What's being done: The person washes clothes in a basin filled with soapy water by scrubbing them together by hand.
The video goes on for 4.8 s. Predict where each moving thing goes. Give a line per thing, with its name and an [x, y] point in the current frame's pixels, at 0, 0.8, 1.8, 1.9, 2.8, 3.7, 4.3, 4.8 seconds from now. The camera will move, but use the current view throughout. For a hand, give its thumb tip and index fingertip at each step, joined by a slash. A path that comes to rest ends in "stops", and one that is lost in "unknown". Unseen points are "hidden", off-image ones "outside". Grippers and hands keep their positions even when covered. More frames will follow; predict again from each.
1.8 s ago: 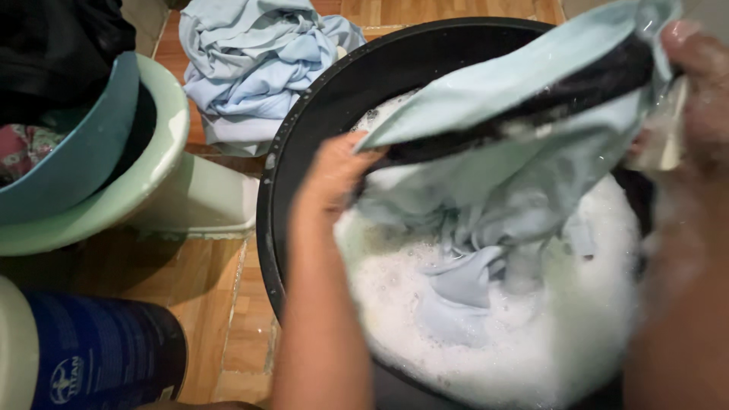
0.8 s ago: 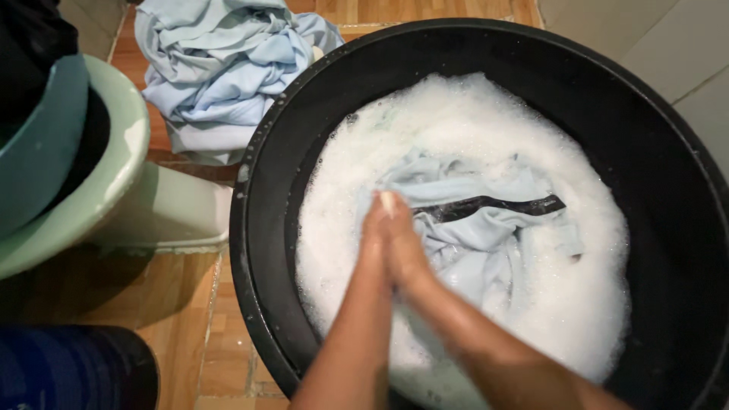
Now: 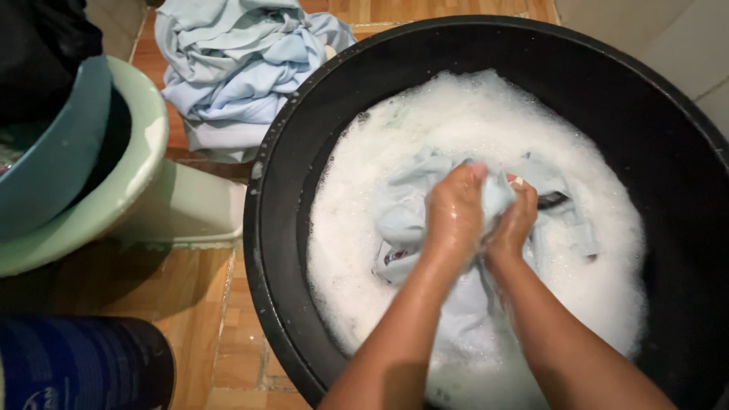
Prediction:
light blue shirt with dark collar band: [478, 228] [479, 231] [466, 234] [452, 227] [450, 247] [464, 239] [438, 237] [451, 232]
cream soap bar: [515, 186] [407, 211] [424, 214] [416, 212] [345, 197] hidden hidden hidden
left hand: [466, 177]/[470, 181] [422, 204]/[426, 194] [426, 206]/[427, 194] [450, 205]/[457, 197] [429, 208]/[421, 185] [415, 198]/[429, 200] [374, 170]/[379, 166] [459, 195]/[460, 218]
right hand: [505, 189]/[495, 182] [408, 217]/[408, 201] [464, 223]/[451, 197] [427, 191]/[428, 185] [407, 202]/[408, 182] [409, 208]/[409, 207] [431, 212]/[444, 204] [481, 162]/[487, 177]

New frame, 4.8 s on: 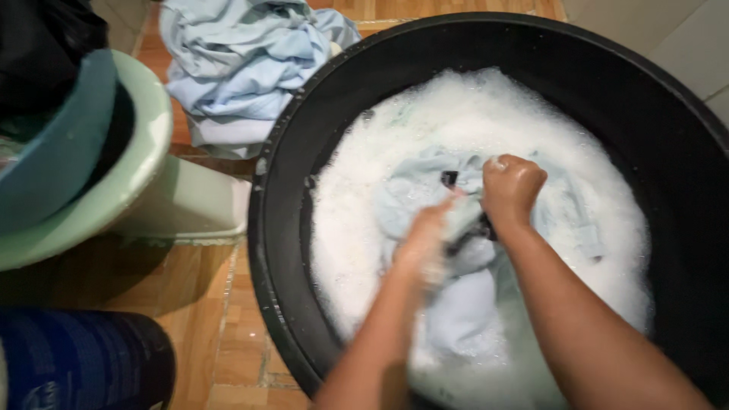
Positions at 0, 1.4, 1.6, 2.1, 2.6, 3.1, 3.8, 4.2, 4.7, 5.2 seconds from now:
light blue shirt with dark collar band: [456, 233] [469, 246] [460, 242] [484, 246] [479, 240] [470, 236] [451, 244] [450, 240] [478, 234] [460, 248]
left hand: [465, 196]/[466, 219] [481, 218]/[474, 212] [435, 192]/[437, 192] [430, 196]/[450, 203] [431, 196]/[444, 207] [457, 190]/[462, 205] [429, 185]/[426, 186] [405, 196]/[412, 197] [436, 193]/[450, 196] [452, 183]/[452, 172]
right hand: [487, 163]/[493, 178] [500, 174]/[508, 185] [484, 165]/[486, 186] [435, 202]/[434, 202] [438, 192]/[435, 190] [476, 164]/[476, 180] [467, 190]/[475, 192] [446, 200]/[442, 192] [442, 196]/[441, 195] [446, 203]/[440, 176]

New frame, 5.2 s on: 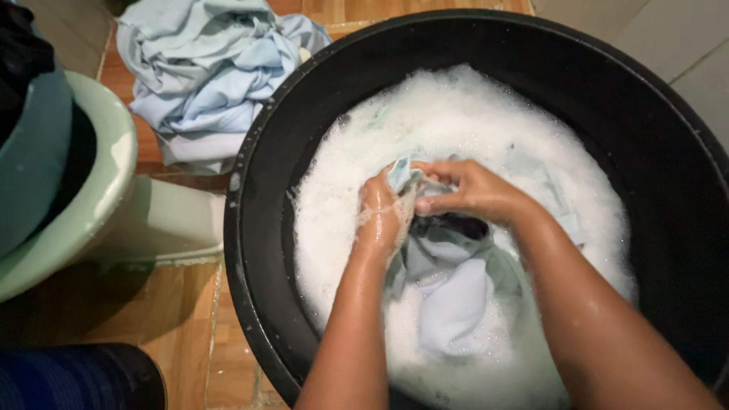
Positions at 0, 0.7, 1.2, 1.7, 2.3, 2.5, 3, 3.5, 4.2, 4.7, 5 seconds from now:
light blue shirt with dark collar band: [439, 245] [442, 233] [457, 228] [434, 233] [455, 233] [440, 241] [425, 236] [438, 234] [424, 227] [422, 235] [430, 245]
left hand: [425, 181]/[424, 170] [416, 189]/[424, 208] [418, 199]/[428, 200] [404, 194]/[406, 188] [414, 192]/[421, 201] [411, 193]/[424, 198] [437, 242]/[408, 185] [409, 209]/[422, 190] [393, 180]/[393, 169] [397, 195]/[385, 190] [437, 229]/[426, 213]
right hand: [421, 201]/[414, 174] [415, 179]/[420, 194] [407, 197]/[406, 197] [442, 203]/[444, 191] [401, 200]/[399, 204] [435, 181]/[428, 177] [427, 261]/[442, 213] [458, 183]/[460, 174] [441, 223]/[445, 201] [422, 232]/[421, 201] [465, 178]/[449, 176]

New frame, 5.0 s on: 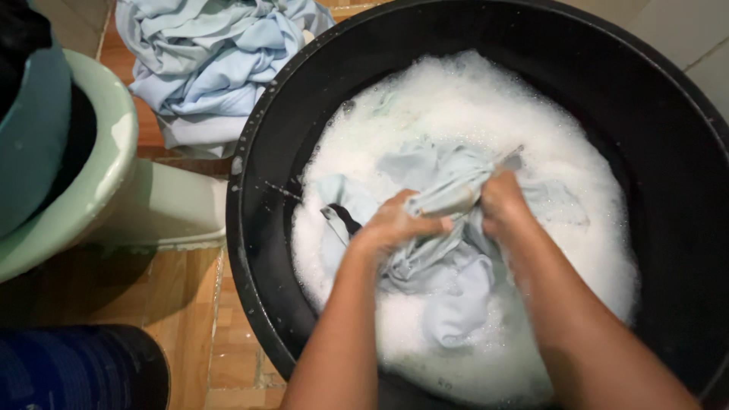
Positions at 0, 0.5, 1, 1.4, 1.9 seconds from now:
light blue shirt with dark collar band: [433, 233] [420, 221] [423, 223] [428, 228] [432, 228]
left hand: [440, 218]/[429, 202] [398, 178]/[400, 173] [390, 185]/[400, 179] [396, 201]/[392, 195] [413, 213]/[397, 198]
right hand: [470, 166]/[453, 164] [442, 174]/[437, 168] [455, 192]/[459, 174] [430, 203]/[423, 178] [449, 199]/[422, 186]

